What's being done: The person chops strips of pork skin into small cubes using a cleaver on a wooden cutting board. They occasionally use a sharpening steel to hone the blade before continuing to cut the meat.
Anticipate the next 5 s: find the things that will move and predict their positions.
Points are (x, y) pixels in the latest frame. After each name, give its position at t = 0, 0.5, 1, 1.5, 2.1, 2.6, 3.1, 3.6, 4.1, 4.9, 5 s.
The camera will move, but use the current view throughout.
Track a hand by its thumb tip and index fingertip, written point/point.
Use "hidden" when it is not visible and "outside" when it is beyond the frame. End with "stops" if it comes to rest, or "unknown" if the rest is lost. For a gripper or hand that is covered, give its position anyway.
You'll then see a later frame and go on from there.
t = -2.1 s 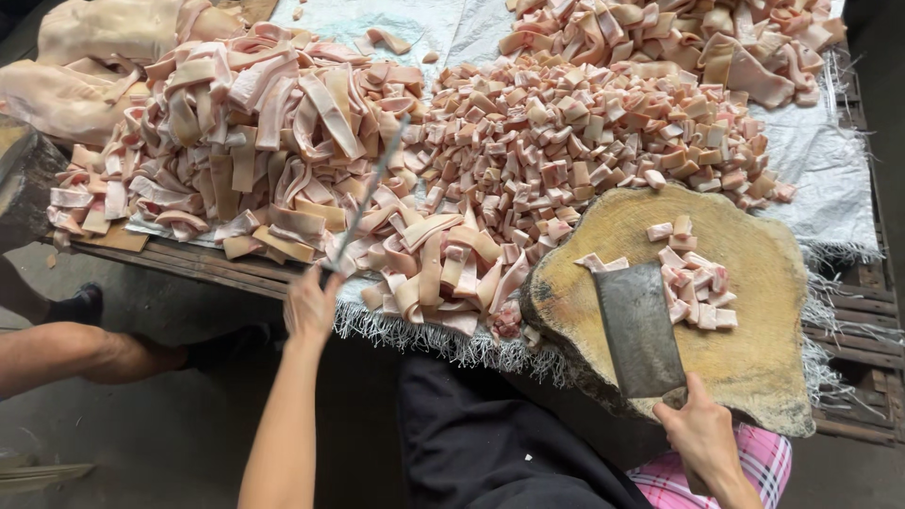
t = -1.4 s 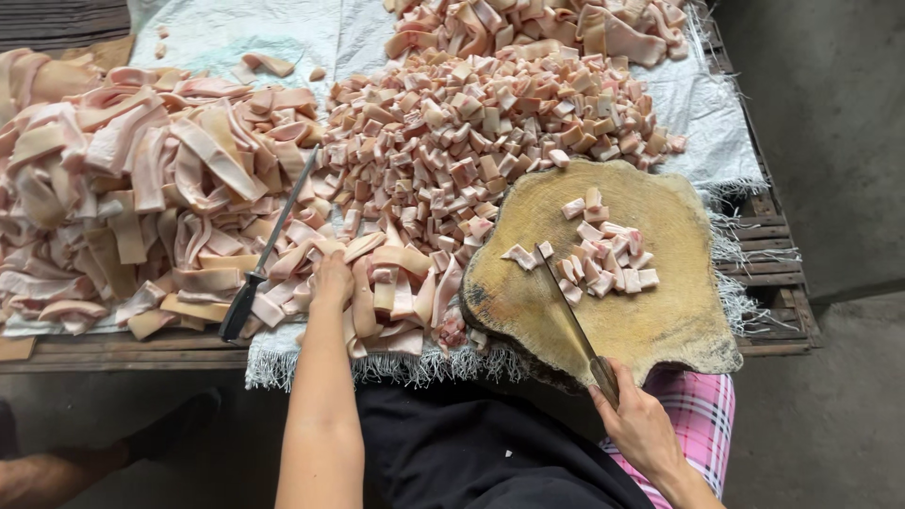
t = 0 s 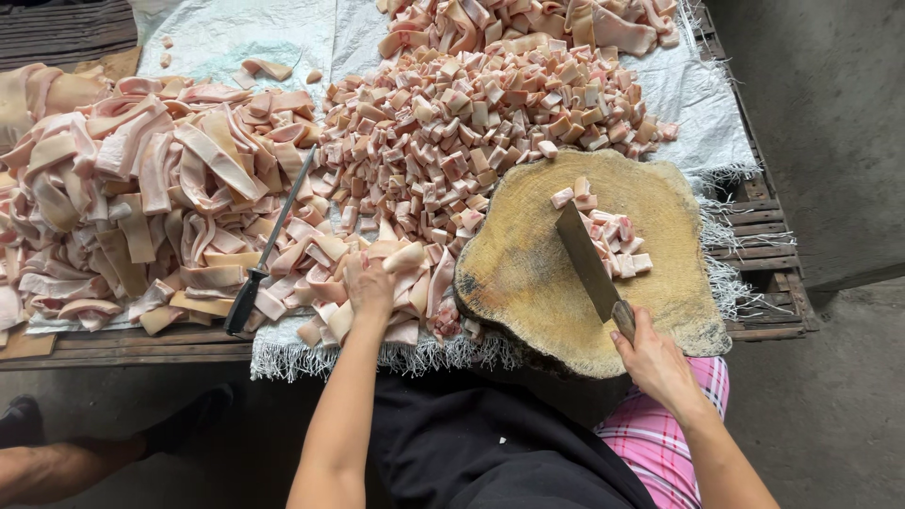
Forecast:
metal cleaver: (591, 269) (588, 266) (545, 251) (555, 190) (549, 218) (552, 250) (544, 268) (528, 272) (568, 267) (560, 240) (570, 225)
strip of pork skin: (400, 259) (515, 274) (503, 281) (504, 282) (508, 284) (507, 287) (513, 285) (515, 291) (531, 289) (546, 286) (549, 285)
left hand: (386, 270)/(380, 262) (499, 296)/(504, 278) (477, 287)/(472, 278) (474, 287)/(473, 283) (484, 288)/(483, 283) (489, 289)/(488, 284) (499, 284)/(497, 281) (503, 283)/(501, 279) (523, 297)/(520, 282) (534, 300)/(529, 287) (532, 295)/(527, 283)
right hand: (614, 329)/(629, 303) (612, 330)/(627, 308) (571, 319)/(584, 301) (571, 293)/(586, 285) (577, 300)/(592, 292) (581, 312)/(593, 304) (576, 328)/(590, 329) (555, 336)/(574, 327) (591, 329)/(608, 328) (579, 300)/(591, 298) (585, 291)/(595, 290)

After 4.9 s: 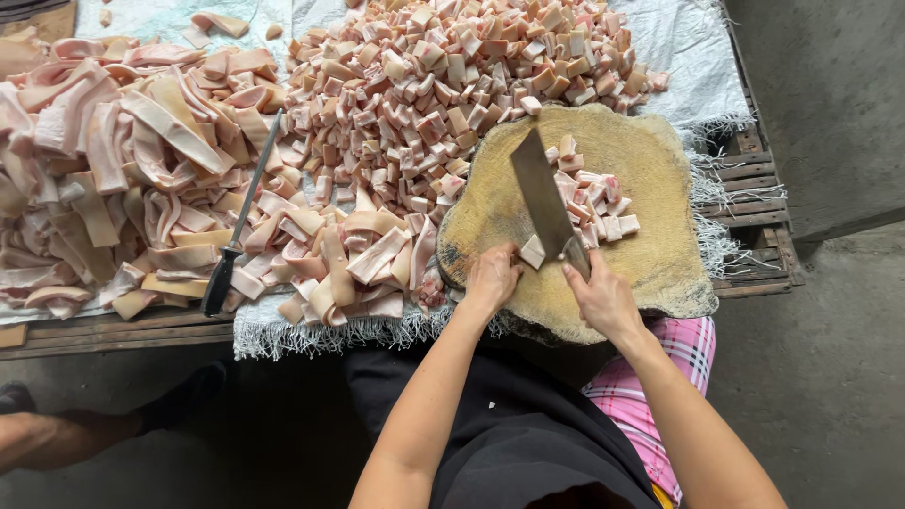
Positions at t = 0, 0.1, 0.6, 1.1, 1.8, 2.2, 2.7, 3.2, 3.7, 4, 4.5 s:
metal cleaver: (546, 201) (556, 185) (558, 244) (546, 249) (528, 185) (561, 236) (588, 229) (579, 144) (558, 179) (529, 222) (524, 218)
strip of pork skin: (532, 252) (534, 251) (532, 250) (525, 251) (508, 237) hidden hidden hidden hidden hidden hidden
strip of pork skin: (378, 254) (378, 254) (378, 254) (378, 254) (378, 254) (377, 250) (476, 219) (513, 250) stops
left hand: (520, 266)/(515, 251) (518, 260)/(513, 248) (532, 265)/(516, 240) (519, 263)/(517, 239) (424, 244)/(412, 222) (370, 264)/(354, 258) (457, 227)/(454, 237) (485, 255)/(479, 250) (489, 255)/(484, 251) (493, 255)/(488, 253) (500, 249)/(498, 247)
right hand: (566, 266)/(579, 262) (573, 257)/(583, 254) (595, 315)/(610, 304) (576, 318)/(597, 308) (564, 267)/(580, 257) (599, 302)/(613, 300) (611, 300)/(628, 297) (591, 260)/(603, 258) (583, 267)/(599, 263) (550, 286)/(571, 276) (550, 285)/(571, 277)

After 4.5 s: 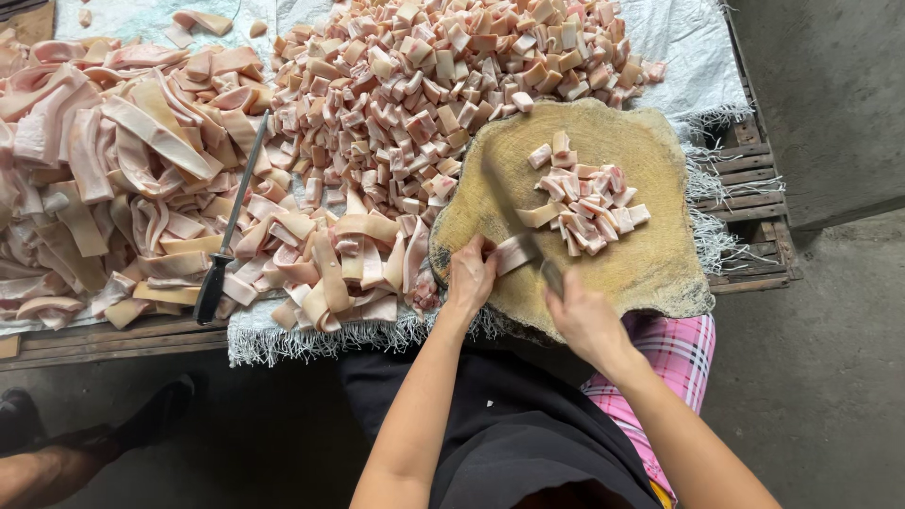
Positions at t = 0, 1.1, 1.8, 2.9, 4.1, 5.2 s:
metal cleaver: (518, 219) (536, 181) (576, 223) (562, 144) (554, 138) (573, 198)
long strip of pork skin: (414, 256) (414, 256) (395, 244) (494, 259) (493, 262) (515, 265)
left hand: (495, 251)/(492, 248) (473, 251)/(472, 239) (395, 236)/(396, 249) (463, 267)/(456, 268) (475, 266)/(470, 265) (510, 260)/(503, 258)
right hand: (546, 288)/(567, 279) (558, 267)/(569, 263) (603, 290)/(622, 296) (586, 269)/(602, 258) (578, 264)/(594, 255) (595, 269)/(615, 269)

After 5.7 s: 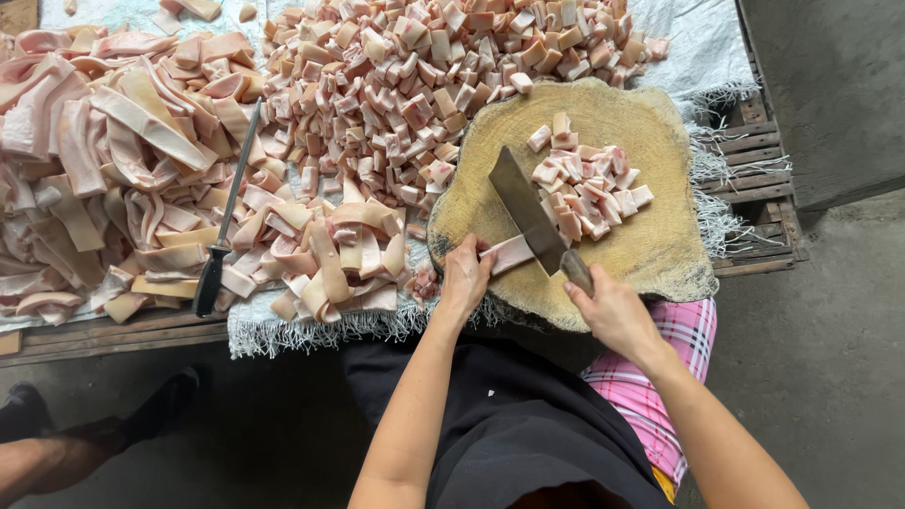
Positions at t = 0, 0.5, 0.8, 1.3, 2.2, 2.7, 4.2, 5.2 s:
metal cleaver: (532, 215) (515, 227) (551, 156) (501, 219) (565, 213) (567, 214) (566, 114) (545, 145)
strip of pork skin: (394, 253) (394, 253) (394, 253) (394, 253) (379, 234) (511, 251) (478, 254) (492, 249)
left hand: (492, 253)/(486, 250) (493, 251)/(489, 248) (495, 248)/(493, 240) (499, 252)/(496, 248) (389, 237)/(387, 229) (487, 294)/(497, 267) (448, 268)/(444, 260) (460, 260)/(456, 254)
right hand: (566, 283)/(585, 287) (548, 300)/(572, 289) (585, 270)/(602, 260) (538, 287)/(558, 270) (597, 281)/(618, 280) (594, 284)/(620, 280) (596, 261)/(607, 253) (577, 272)/(594, 264)

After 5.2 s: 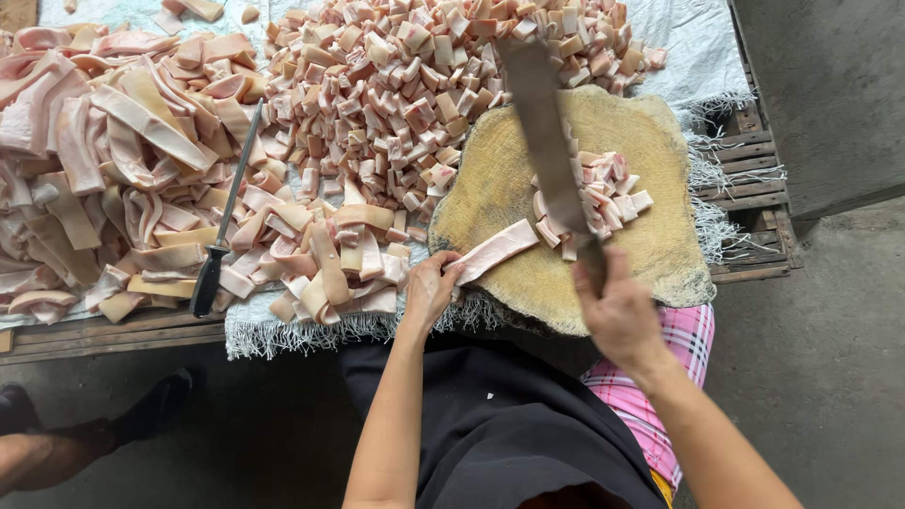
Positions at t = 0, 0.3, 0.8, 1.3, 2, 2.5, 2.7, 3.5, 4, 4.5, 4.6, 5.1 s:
metal cleaver: (549, 148) (544, 210) (524, 225) (521, 230) (519, 238) (574, 153) (532, 194) (507, 237) (505, 177) (518, 249) (535, 239) (578, 194)
strip of pork skin: (493, 252) (485, 257) (484, 258) (496, 252) (502, 255) (518, 254) (514, 254) (514, 254) (515, 256) hidden hidden hidden
curved strip of pork skin: (363, 215) (363, 215) (363, 215) (363, 215) (363, 215) (363, 215) (363, 215) (363, 215) (363, 215) (363, 215) (362, 209) (357, 197)
small heap of pork skin cubes: (602, 192) (602, 192) (602, 192) (602, 192) (602, 192) (602, 192) (602, 192) (602, 192) (602, 192) (602, 192) (569, 184) (604, 178)
left hand: (461, 263)/(457, 256) (460, 264)/(458, 257) (466, 264)/(463, 257) (480, 256)/(475, 253) (484, 251)/(480, 246) (497, 247)/(497, 241) (487, 242)/(485, 234) (479, 249)/(477, 239) (509, 256)/(500, 254) (352, 230)/(348, 215) (356, 225)/(350, 201) (356, 198)/(358, 196)
right hand: (580, 276)/(596, 268) (584, 288)/(599, 286) (562, 294)/(577, 297) (555, 304)/(578, 296) (563, 312)/(578, 302) (609, 280)/(625, 269) (570, 299)/(586, 293) (548, 313)/(568, 303) (541, 253)/(554, 251) (567, 317)/(583, 312) (586, 309)/(601, 303) (600, 274)/(625, 271)

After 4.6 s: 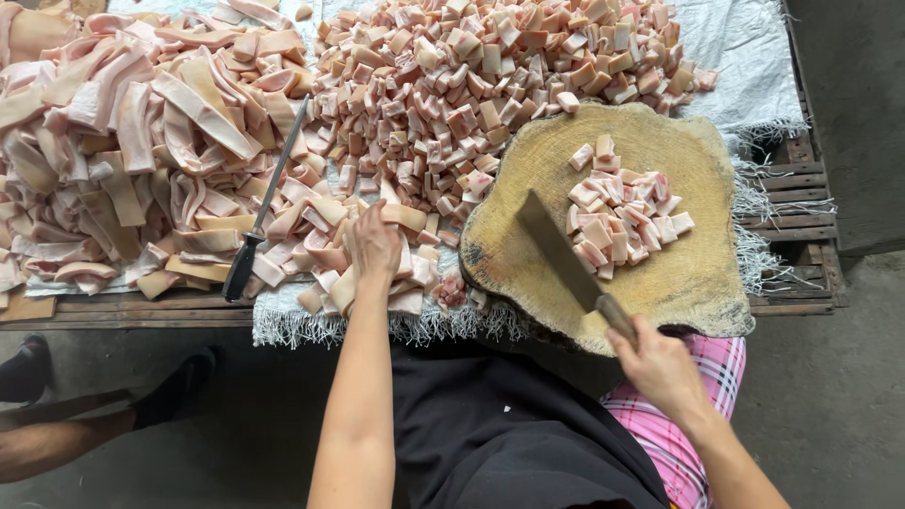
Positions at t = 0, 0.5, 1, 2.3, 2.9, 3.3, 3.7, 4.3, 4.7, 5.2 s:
metal cleaver: (564, 257) (611, 215) (605, 219) (555, 238) (547, 240) (588, 172) (545, 235) (526, 251) (598, 229) (606, 230)
curved strip of pork skin: (399, 215) (392, 202) (545, 278) (540, 271) (538, 272) (546, 269) (538, 272) hidden hidden hidden
pale strip of pork skin: hidden hidden (387, 223) (387, 223) (387, 223) (387, 223) (387, 223) (387, 223) (374, 214) (381, 178)
small heap of pork skin cubes: (624, 213) (649, 207) (645, 216) (645, 216) (645, 216) (645, 216) (645, 216) (645, 216) (633, 201) (649, 204)
left hand: (385, 228)/(381, 204) (387, 201)/(388, 199) (529, 262)/(522, 257) (516, 264)/(511, 262) (520, 263)/(516, 260) (519, 264)/(517, 250) (535, 274)/(525, 254) (382, 245)/(376, 226) (372, 232)/(358, 217) (388, 199)/(387, 165)
right hand: (611, 333)/(627, 328) (628, 298)/(654, 297) (628, 299)/(643, 290) (591, 315)/(607, 318) (583, 318)/(601, 315) (610, 313)/(629, 306) (582, 313)/(595, 316) (570, 331)/(583, 322) (623, 305)/(645, 303) (629, 306)/(653, 303)

